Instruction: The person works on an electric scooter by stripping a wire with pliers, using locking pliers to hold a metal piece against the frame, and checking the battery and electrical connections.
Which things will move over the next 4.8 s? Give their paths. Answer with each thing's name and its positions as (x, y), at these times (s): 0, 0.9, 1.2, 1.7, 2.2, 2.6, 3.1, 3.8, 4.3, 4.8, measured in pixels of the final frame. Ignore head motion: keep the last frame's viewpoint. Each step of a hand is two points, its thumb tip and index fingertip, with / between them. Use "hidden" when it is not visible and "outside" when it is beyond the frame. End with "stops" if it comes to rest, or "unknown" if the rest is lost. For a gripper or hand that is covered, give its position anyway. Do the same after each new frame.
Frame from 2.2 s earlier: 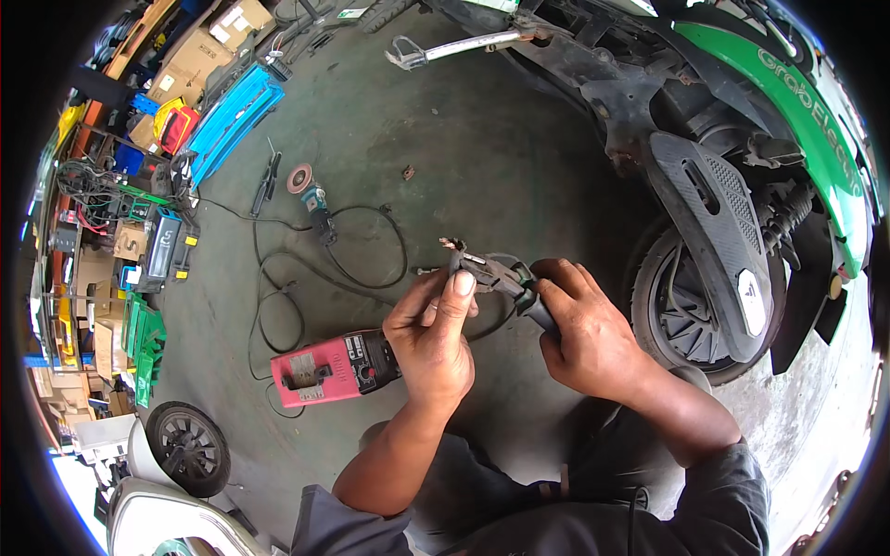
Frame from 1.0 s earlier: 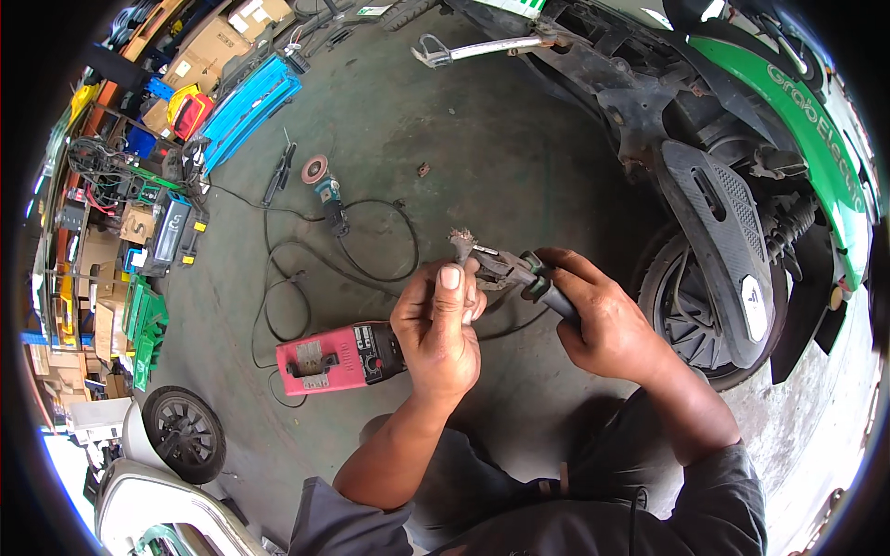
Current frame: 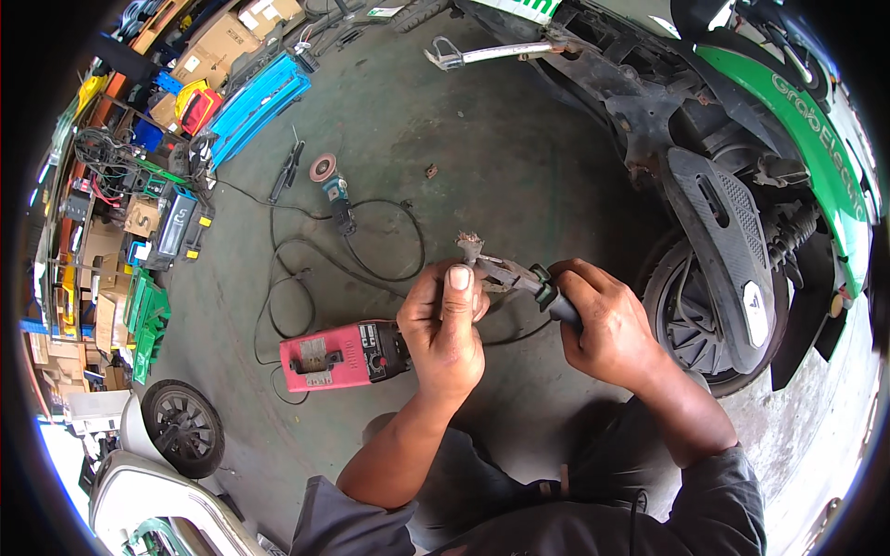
black and green cutting pliers: (545, 291) (544, 289) (543, 287) (537, 287) (539, 292) (555, 284) (561, 272) (542, 291) (552, 285) (564, 275)
left hand: (454, 264)/(475, 285) (459, 259)/(476, 297) (444, 259)/(480, 290) (432, 255)/(458, 302) (432, 256)/(469, 298) (448, 260)/(494, 287) (478, 264)/(479, 247) (485, 266)/(467, 251) (486, 267)/(478, 249) (459, 268)/(484, 274)
right hand: (575, 323)/(558, 286) (576, 317)/(555, 278) (574, 310)/(555, 279) (573, 317)/(545, 278) (573, 325)/(553, 285) (586, 306)/(571, 277) (589, 309)/(565, 265) (575, 335)/(550, 292) (579, 310)/(556, 278) (591, 280)/(573, 262)

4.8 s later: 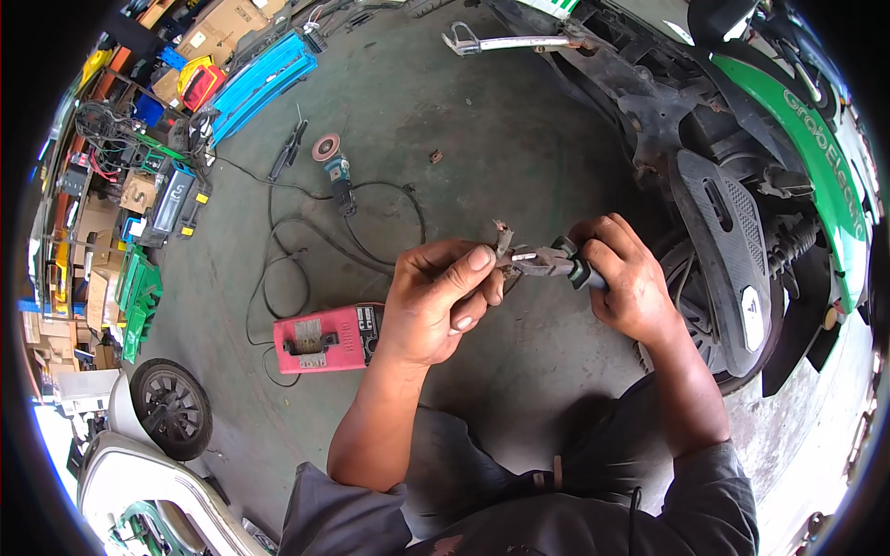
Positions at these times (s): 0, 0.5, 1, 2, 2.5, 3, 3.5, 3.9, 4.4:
black and green cutting pliers: (573, 265) (561, 267) (558, 268) (551, 275) (563, 281) (548, 275) (549, 277) (562, 282) (549, 279)
thick black cable with bare copper end: (501, 246) (489, 239) (497, 239) (482, 249) (495, 242) (476, 244) (487, 243) (497, 247) (484, 249)
left hand: (475, 251)/(499, 258) (469, 237)/(494, 257) (494, 246)/(488, 262) (452, 242)/(490, 282) (481, 247)/(495, 268) (450, 247)/(491, 271) (469, 249)/(497, 272) (473, 248)/(500, 286) (457, 241)/(489, 283)
right hand: (599, 273)/(583, 253) (593, 295)/(568, 259) (595, 306)/(576, 262) (589, 309)/(569, 270) (594, 309)/(578, 275) (584, 309)/(564, 272) (585, 317)/(566, 275) (596, 310)/(575, 283) (592, 319)/(564, 283)

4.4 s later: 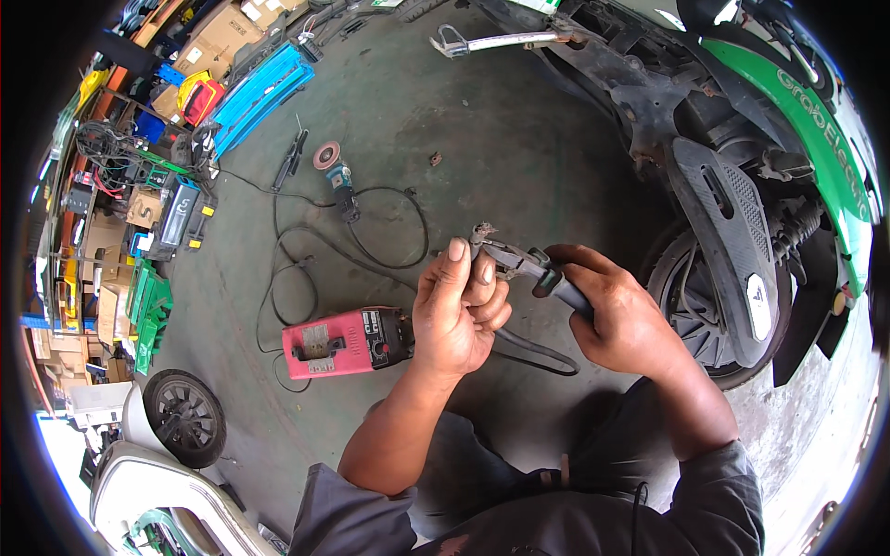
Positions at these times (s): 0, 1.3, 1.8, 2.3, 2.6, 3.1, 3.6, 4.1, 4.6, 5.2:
black and green cutting pliers: (545, 275) (567, 265) (563, 283) (568, 296) (694, 178) (603, 325) (599, 354) stops
thick black cable with bare copper end: (474, 249) (507, 247) (494, 263) (498, 268) (468, 254) (521, 245) (559, 287) (573, 293) (572, 329) (554, 324)
left hand: (448, 242)/(481, 282) (507, 261)/(513, 271) (535, 305)/(492, 287) (543, 289)/(488, 293) (523, 253)/(467, 283) (513, 243)/(540, 251) (576, 293)/(574, 286) (581, 299)/(573, 288) (576, 338)/(575, 321) (564, 329)/(560, 312)
right hand: (590, 314)/(559, 279) (598, 307)/(563, 259) (585, 329)/(540, 302) (578, 351)/(535, 318) (659, 248)/(647, 200) (596, 321)/(602, 313) (587, 282)/(582, 274) (621, 300)/(612, 251) (601, 321)/(602, 315) (594, 334)/(597, 314)

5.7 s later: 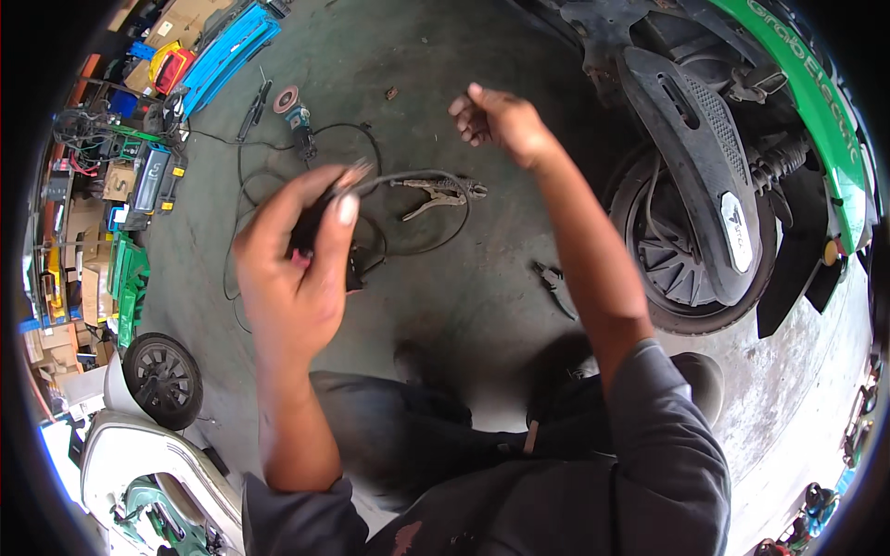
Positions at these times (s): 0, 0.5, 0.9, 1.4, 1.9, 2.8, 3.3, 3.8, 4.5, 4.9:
thick black cable with bare copper end: (403, 177) (510, 127) (515, 103) (459, 116) (438, 117) (479, 134) (478, 136) (474, 131) (463, 153) (486, 140)
metal locking pliers: (441, 195) (441, 195) (528, 139) (546, 121) (504, 108) (483, 72) (470, 66) (464, 71) (444, 80) (455, 73)
left hand: (347, 199)/(341, 177) (404, 71)/(403, 49) (480, 66)/(482, 63) (553, 155)/(548, 143) (513, 123)/(510, 135) (463, 64)/(490, 64) (442, 66)/(467, 60) (443, 67)/(470, 61) (424, 71)/(445, 64) (434, 67)/(456, 61)
right hand: (469, 99)/(459, 122) (468, 208)/(468, 193) (515, 153)/(522, 136) (554, 134)/(572, 123) (495, 176)/(533, 154) (505, 156)/(522, 142) (518, 130)/(502, 150) (516, 152)/(492, 166) (548, 42)/(551, 69) (757, 42)/(784, 71)

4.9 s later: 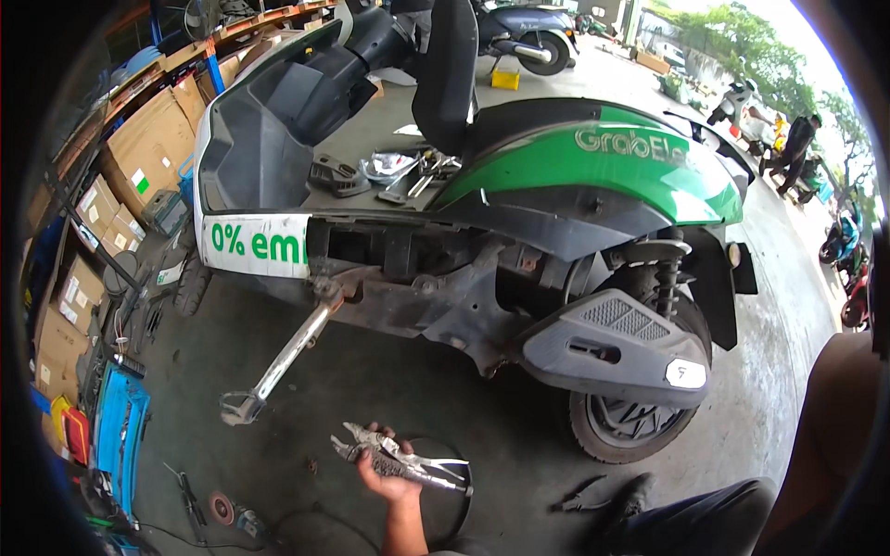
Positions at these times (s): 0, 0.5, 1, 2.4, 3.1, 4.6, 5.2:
thick black cable with bare copper end: (469, 493) (480, 494) (452, 499) (444, 502) (462, 494) (478, 509) (456, 503)
metal locking pliers: (398, 463) (413, 459) (403, 462) (402, 461) (403, 466) (413, 467) (420, 451)
left hand: (367, 457)/(375, 430) (378, 451)/(384, 425) (378, 457)/(386, 425) (368, 456)/(376, 427) (364, 461)/(371, 434) (371, 462)/(374, 433) (391, 445)/(392, 416)
right hand: (738, 367)/(736, 310) (704, 413)/(712, 381) (737, 419)/(746, 391) (498, 486)/(494, 488) (500, 479)/(501, 462) (488, 477)/(487, 492) (502, 477)/(498, 507)

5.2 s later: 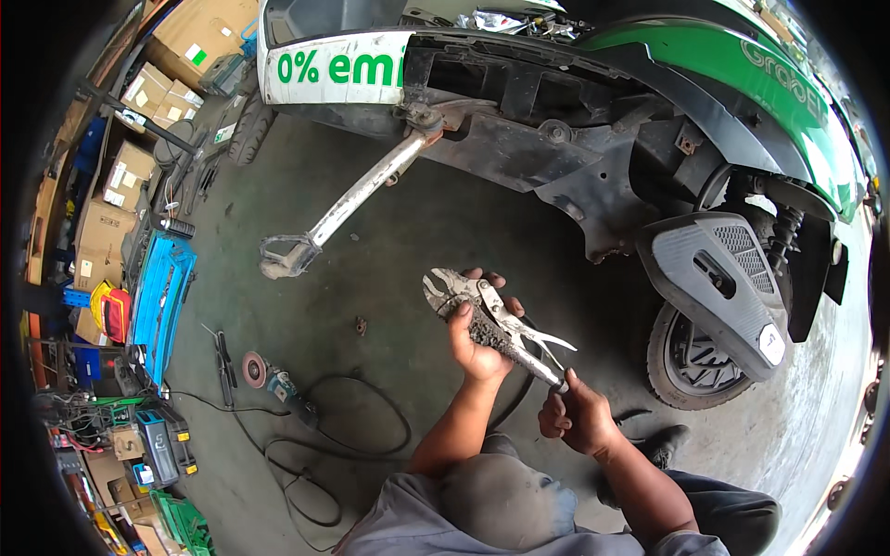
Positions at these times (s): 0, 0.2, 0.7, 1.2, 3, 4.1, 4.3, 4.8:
thick black cable with bare copper end: (520, 393) (523, 394) (527, 391) (530, 389) (556, 330) (561, 229) stops
metal locking pliers: (491, 321) (491, 320) (493, 323) (490, 321) (569, 351) (570, 302) stops
left hand: (462, 308)/(469, 273) (461, 306)/(468, 272) (469, 309)/(477, 274) (462, 306)/(470, 273) (557, 217)/(558, 226) (586, 248)/(575, 247) (594, 258)/(583, 256) (579, 240)/(580, 241)
right hand: (570, 373)/(554, 406) (563, 387)/(560, 394) (571, 369)/(575, 398) (569, 369)/(578, 369) (564, 394)/(561, 376) (550, 366)/(539, 338) (547, 372)/(533, 347) (568, 363)/(553, 306)

